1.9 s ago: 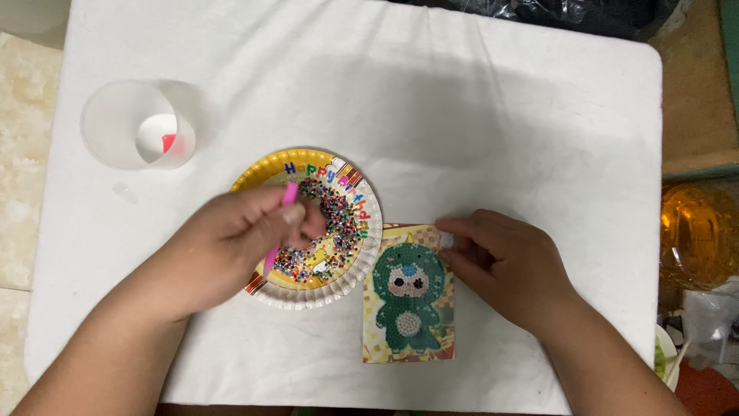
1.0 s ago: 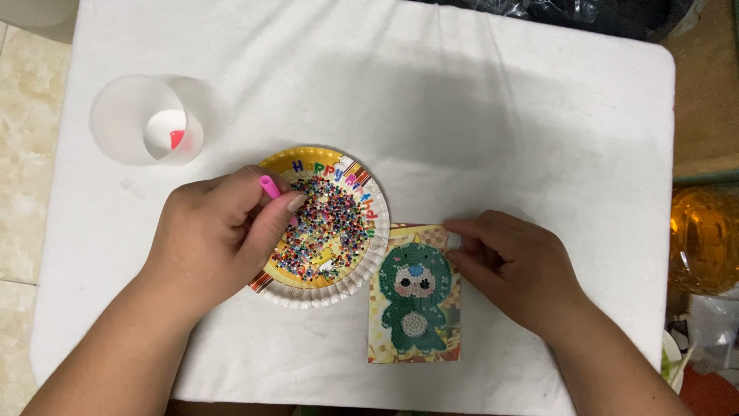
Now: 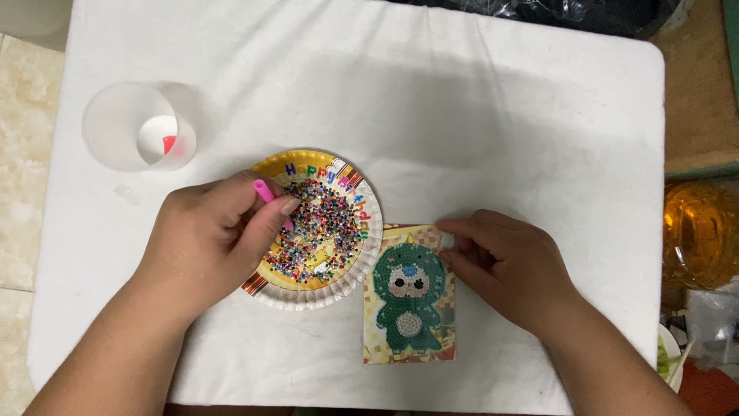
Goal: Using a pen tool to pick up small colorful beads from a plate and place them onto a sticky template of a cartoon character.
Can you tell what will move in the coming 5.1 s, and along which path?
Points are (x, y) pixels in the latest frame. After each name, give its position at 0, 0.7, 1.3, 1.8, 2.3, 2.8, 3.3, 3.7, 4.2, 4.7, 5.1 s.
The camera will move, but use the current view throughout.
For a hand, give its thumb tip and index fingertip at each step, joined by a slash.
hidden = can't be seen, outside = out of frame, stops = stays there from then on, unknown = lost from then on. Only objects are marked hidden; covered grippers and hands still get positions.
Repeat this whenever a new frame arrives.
pink applicator pen: (274, 203) (273, 209) (263, 206) (386, 266) (435, 279) (433, 278) (434, 279) (431, 273) (253, 194) (275, 218) (279, 216)
left hand: (286, 204)/(278, 227) (283, 209)/(269, 229) (275, 206)/(262, 226) (397, 281)/(405, 270) (444, 289)/(441, 277) (443, 290)/(437, 278) (445, 292)/(438, 277) (441, 287)/(440, 278) (273, 209)/(271, 197) (284, 229)/(290, 223) (280, 220)/(291, 219)

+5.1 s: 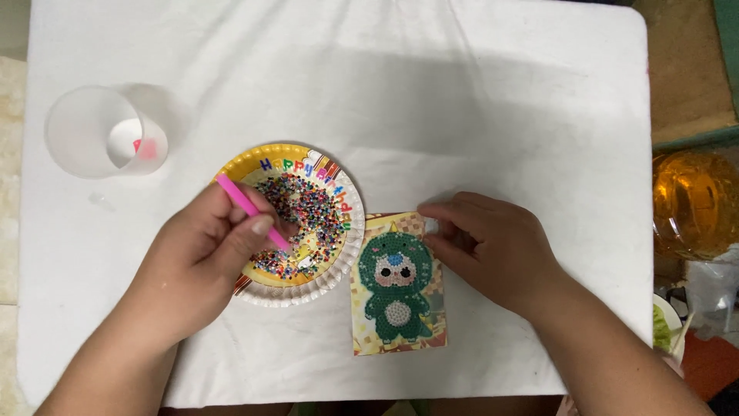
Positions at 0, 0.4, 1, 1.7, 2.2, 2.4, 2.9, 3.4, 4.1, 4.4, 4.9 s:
pink applicator pen: (254, 213) (236, 195) (207, 183) (286, 197) (211, 192) (224, 202) (273, 233) (202, 184) (262, 188) (249, 207) (208, 198)
left hand: (256, 217)/(268, 215) (245, 198)/(253, 200) (222, 187)/(225, 181) (297, 206)/(297, 219) (220, 195)/(244, 214) (228, 187)/(256, 202) (287, 215)/(315, 232) (194, 166)/(221, 183) (267, 197)/(272, 200) (253, 217)/(273, 216) (216, 203)/(236, 202)

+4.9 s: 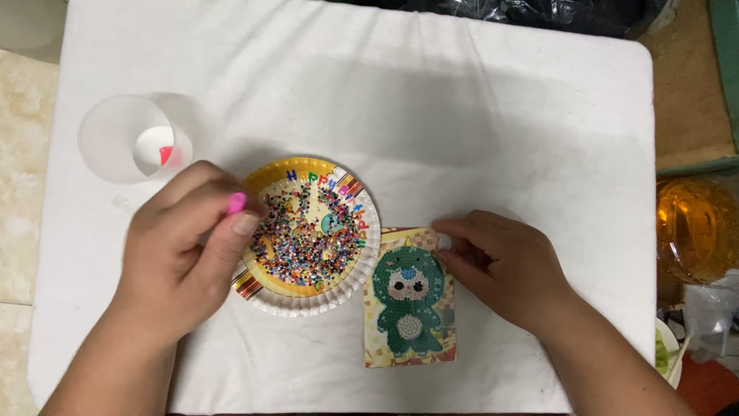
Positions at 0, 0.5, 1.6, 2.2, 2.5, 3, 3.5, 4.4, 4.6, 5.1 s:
pink applicator pen: (238, 206) (223, 195) (236, 215) (258, 221) (263, 210) (262, 226) (269, 229) (286, 238) (379, 273) (424, 283)
left hand: (247, 211)/(262, 211) (228, 186)/(239, 200) (235, 191)/(257, 210) (273, 228)/(279, 253) (274, 218)/(288, 241) (273, 222)/(273, 232) (279, 226)/(281, 233) (297, 249)/(297, 235) (393, 290)/(396, 266) (430, 296)/(434, 279)

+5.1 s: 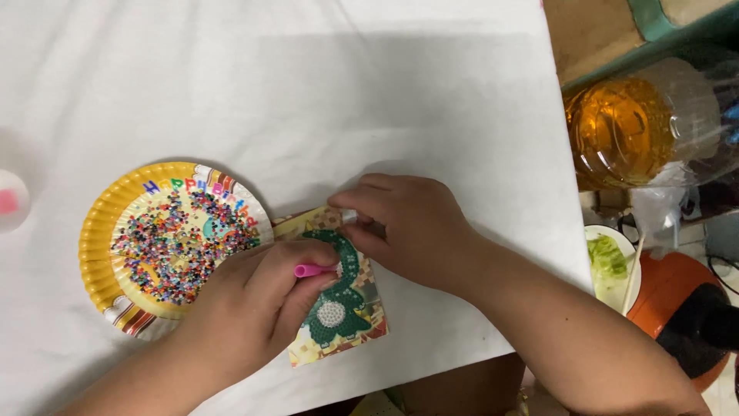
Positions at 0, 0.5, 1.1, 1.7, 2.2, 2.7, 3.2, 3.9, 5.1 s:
pink applicator pen: (315, 269) (315, 270) (306, 268) hidden hidden (10, 276) (68, 265) outside (23, 293)
left hand: (326, 281)/(325, 262) (329, 279)/(325, 261) (320, 278)/(318, 258) outside outside (8, 230)/(81, 266) (71, 231)/(140, 234) outside/(45, 244) (1, 262)/(93, 278)

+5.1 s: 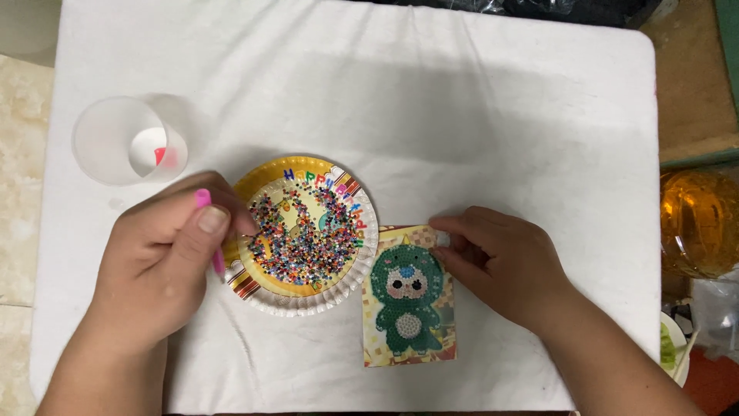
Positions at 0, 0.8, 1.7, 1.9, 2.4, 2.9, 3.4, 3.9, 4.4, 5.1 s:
pink applicator pen: (211, 232) (261, 244) (282, 218) (285, 220) (287, 218) (294, 223) (296, 224) (317, 242) (424, 287) (428, 287)
left hand: (214, 203)/(251, 235) (279, 194)/(288, 247) (288, 214)/(298, 219) (289, 216)/(299, 218) (294, 216)/(301, 217) (301, 221)/(313, 226) (305, 222)/(311, 231) (329, 248)/(337, 242) (438, 299)/(436, 287) (442, 299)/(439, 285)

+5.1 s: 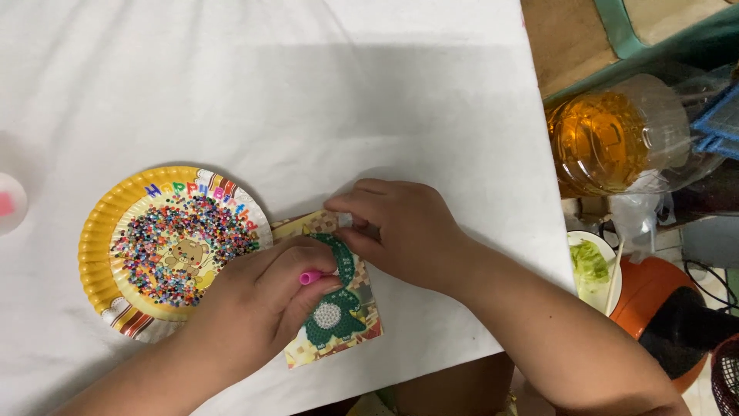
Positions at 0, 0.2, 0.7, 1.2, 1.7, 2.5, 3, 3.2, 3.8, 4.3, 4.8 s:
pink applicator pen: (315, 276) (315, 276) (49, 236) (131, 259) (123, 245) (127, 258) (78, 250) (124, 256) (123, 279) (58, 262) (111, 276)
left hand: (332, 284)/(326, 270) (332, 283)/(326, 270) (76, 236)/(77, 215) (136, 264)/(148, 254) (124, 242)/(141, 235) (148, 264)/(132, 257) (78, 239)/(87, 246) (127, 245)/(144, 264) (122, 248)/(147, 289) (46, 235)/(98, 260) (122, 266)/(119, 288)

